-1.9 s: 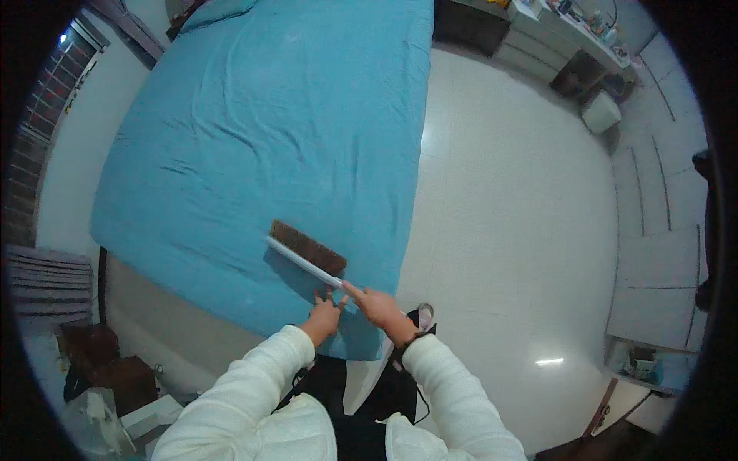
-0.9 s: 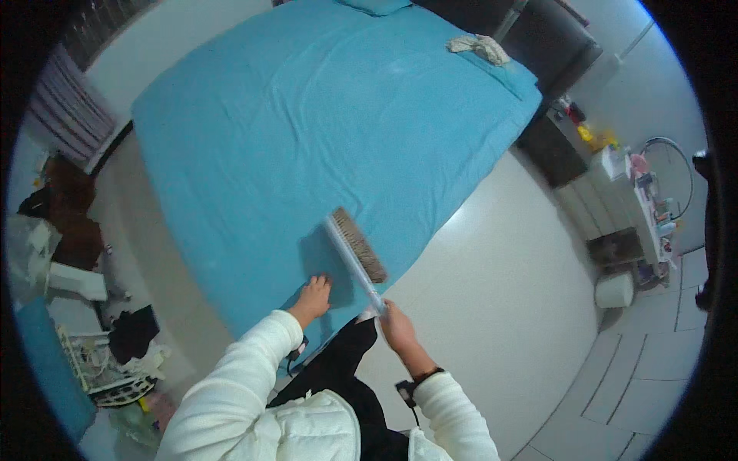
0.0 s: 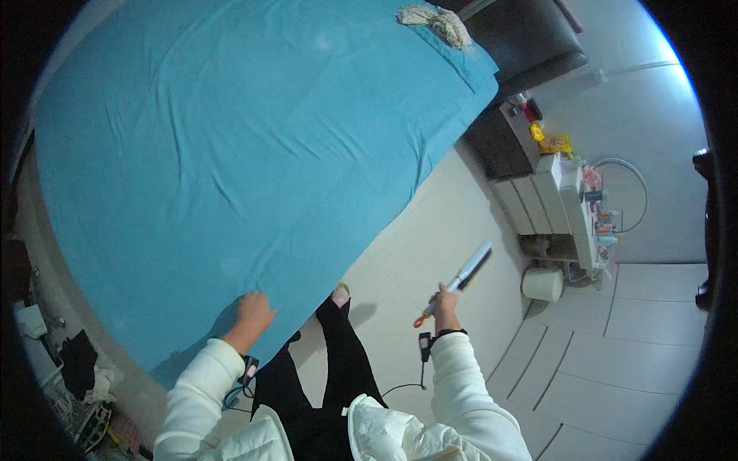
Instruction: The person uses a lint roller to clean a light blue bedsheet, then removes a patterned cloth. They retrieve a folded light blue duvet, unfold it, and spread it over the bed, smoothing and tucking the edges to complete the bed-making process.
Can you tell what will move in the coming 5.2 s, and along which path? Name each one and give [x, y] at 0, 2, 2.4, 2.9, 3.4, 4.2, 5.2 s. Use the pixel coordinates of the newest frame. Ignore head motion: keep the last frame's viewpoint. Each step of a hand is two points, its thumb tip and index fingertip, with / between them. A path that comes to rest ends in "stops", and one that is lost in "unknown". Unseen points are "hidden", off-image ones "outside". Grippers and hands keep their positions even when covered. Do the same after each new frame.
bed brush with pale blue handle: [466, 274] [253, 144] [389, 91] [398, 85] [488, 121] [483, 68] [496, 21]
left hand: [275, 314]/[260, 298] [305, 235]/[299, 250] [304, 237]/[299, 251] [324, 220]/[317, 213] [404, 184]/[390, 171] [493, 86]/[494, 96] [505, 29]/[498, 35]
right hand: [441, 282]/[441, 289] [327, 176]/[315, 162] [398, 130]/[398, 127] [412, 133]/[415, 126] [489, 148]/[492, 146] [504, 128]/[501, 131] [512, 65]/[510, 67]

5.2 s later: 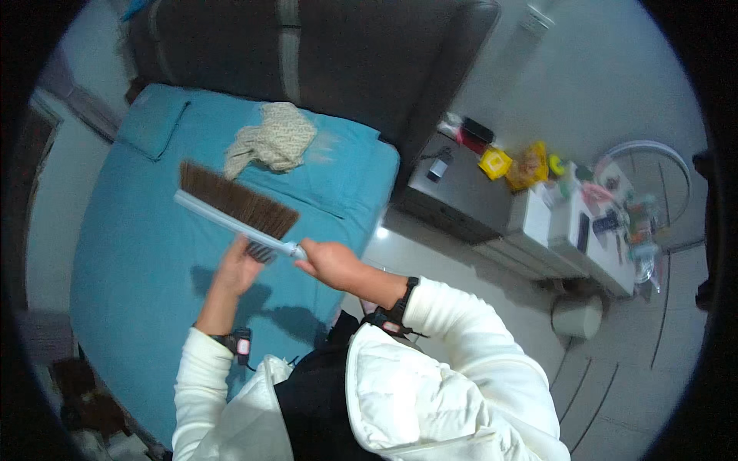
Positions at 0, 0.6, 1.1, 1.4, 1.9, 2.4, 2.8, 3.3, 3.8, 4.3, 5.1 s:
bed brush with pale blue handle: [240, 212] [255, 226] [253, 248] [249, 282] [345, 221] [388, 169] [359, 136] [358, 129] [327, 193] [269, 239] [228, 173]
light blue pillow with leaf print: [323, 167] [323, 167] [323, 167] [323, 167] [323, 167] [323, 167] [323, 167] [326, 163] [269, 213] [230, 293] [231, 269]
larger leopard-print cloth: [284, 136] [284, 136] [284, 136] [284, 136] [284, 136] [284, 136] [284, 136] [295, 127] [286, 150] [261, 181] [222, 227]
smaller leopard-print cloth: [242, 150] [242, 150] [242, 150] [242, 150] [242, 150] [242, 150] [242, 150] [247, 138] [213, 179] [183, 296] [184, 292]
left hand: [247, 230]/[262, 223] [223, 205]/[233, 199] [227, 230]/[237, 227] [251, 284]/[257, 286] [273, 324]/[278, 330] [263, 219]/[274, 227] [279, 158]/[278, 181] [278, 152]/[281, 165] [254, 212]/[251, 211] [198, 305]/[183, 310] [211, 267]/[206, 261]
right hand: [297, 266]/[306, 255] [346, 269]/[340, 248] [336, 280]/[337, 280] [299, 292]/[295, 284] [360, 249]/[371, 250] [392, 206]/[398, 206] [369, 165]/[373, 164] [363, 162]/[364, 156] [350, 204]/[345, 197] [304, 236]/[307, 231] [256, 178]/[252, 171]

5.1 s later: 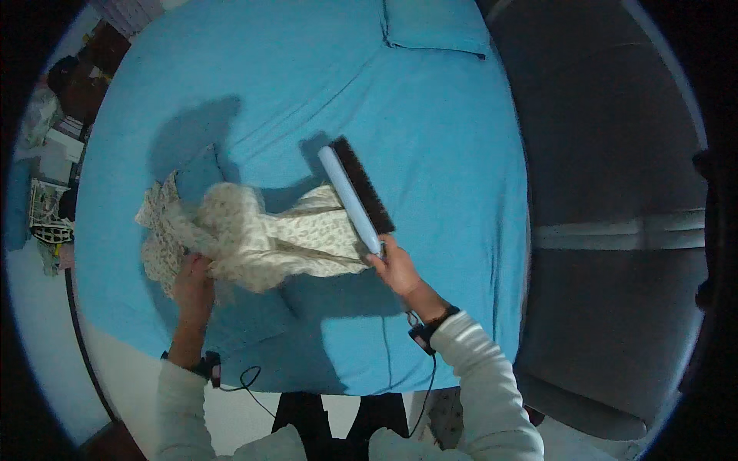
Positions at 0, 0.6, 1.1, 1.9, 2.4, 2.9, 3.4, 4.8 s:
bed brush with pale blue handle: [357, 199] [414, 136] [457, 260] [486, 373] [514, 356] [400, 325] [415, 323] [397, 362]
larger leopard-print cloth: [277, 236] [256, 222] [256, 222] [256, 222] [250, 237] [239, 228] [168, 265] [192, 241]
smaller leopard-print cloth: [167, 230] [167, 230] [167, 230] [167, 230] [167, 230] [150, 208] [101, 232] hidden
left hand: [211, 276]/[213, 265] [280, 316]/[287, 302] [368, 344]/[380, 331] [336, 337]/[341, 323] [209, 303]/[192, 288] [174, 231]/[172, 223] [131, 288]/[131, 260] [159, 242]/[171, 224]
right hand: [370, 257]/[378, 239] [404, 168]/[407, 172] [422, 313]/[434, 303] [450, 406]/[460, 403] [487, 382]/[494, 381] [412, 385]/[426, 380] [418, 379]/[429, 376] [394, 416]/[410, 411]

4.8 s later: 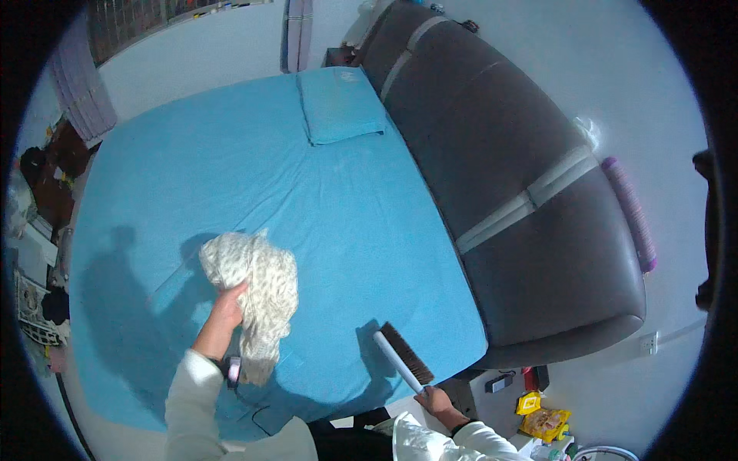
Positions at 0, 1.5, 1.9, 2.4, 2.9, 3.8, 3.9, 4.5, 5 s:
bed brush with pale blue handle: [402, 358] outside outside outside outside outside outside outside outside
light blue pillow with leaf print: [236, 334] outside hidden outside outside stops
larger leopard-print cloth: [258, 288] [275, 368] stops
left hand: [246, 282]/[248, 274] outside unknown
right hand: [414, 398]/[424, 394] outside outside outside outside outside outside outside outside

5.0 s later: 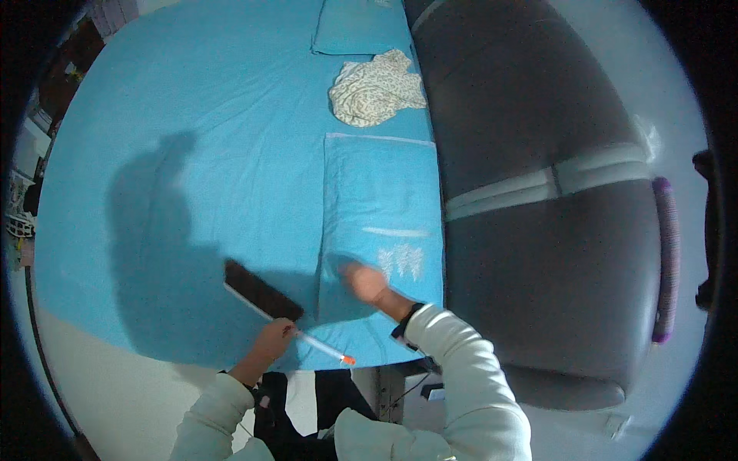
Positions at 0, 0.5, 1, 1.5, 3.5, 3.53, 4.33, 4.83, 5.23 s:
bed brush with pale blue handle: [269, 301] [275, 307] [275, 307] [275, 307] [55, 304] [53, 297] [33, 311] [21, 272] [15, 244]
light blue pillow with leaf print: [381, 225] [387, 215] [391, 220] [392, 228] [220, 212] stops
left hand: [293, 333]/[291, 327] [351, 304]/[337, 273] [370, 311]/[356, 279] [268, 355]/[255, 335] outside outside unknown
right hand: [347, 280]/[342, 270] [431, 183]/[449, 172] [452, 198]/[459, 180] [434, 245]/[434, 227] [75, 315]/[73, 303] [73, 311]/[73, 301] [42, 313]/[45, 304] [43, 292]/[46, 288] [23, 263]/[26, 259]

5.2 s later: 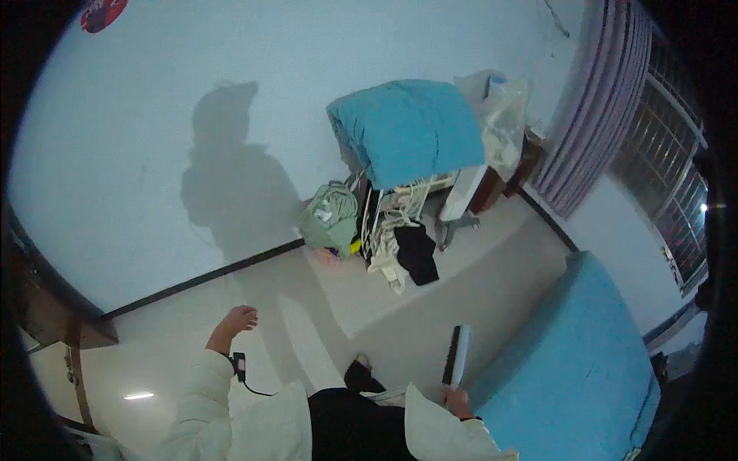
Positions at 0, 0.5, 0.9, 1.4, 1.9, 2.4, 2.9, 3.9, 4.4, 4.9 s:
bed brush with pale blue handle: [457, 357] [475, 242] [487, 252] [503, 267] [498, 260] hidden hidden [552, 449] [495, 427] [493, 429]
folded light blue duvet: [408, 130] [408, 130] [408, 130] [421, 212] [424, 220] [461, 241] [498, 243] [588, 339] [559, 372] [567, 379]
left hand: [254, 314]/[256, 313] [305, 221]/[305, 226] [327, 174]/[325, 183] [377, 142]/[363, 145] [415, 164]/[408, 167] [447, 198]/[443, 183] [490, 184]/[501, 178] [608, 283]/[610, 288] [588, 338]/[591, 340] [578, 402]/[579, 400]
right hand: [444, 390]/[449, 392] [455, 257]/[454, 262] [456, 235]/[453, 238] [473, 285]/[472, 287] [461, 273]/[457, 274] [476, 313]/[475, 315] [485, 341]/[485, 345] [525, 378]/[518, 387] [488, 395]/[486, 393] [486, 399]/[482, 399]

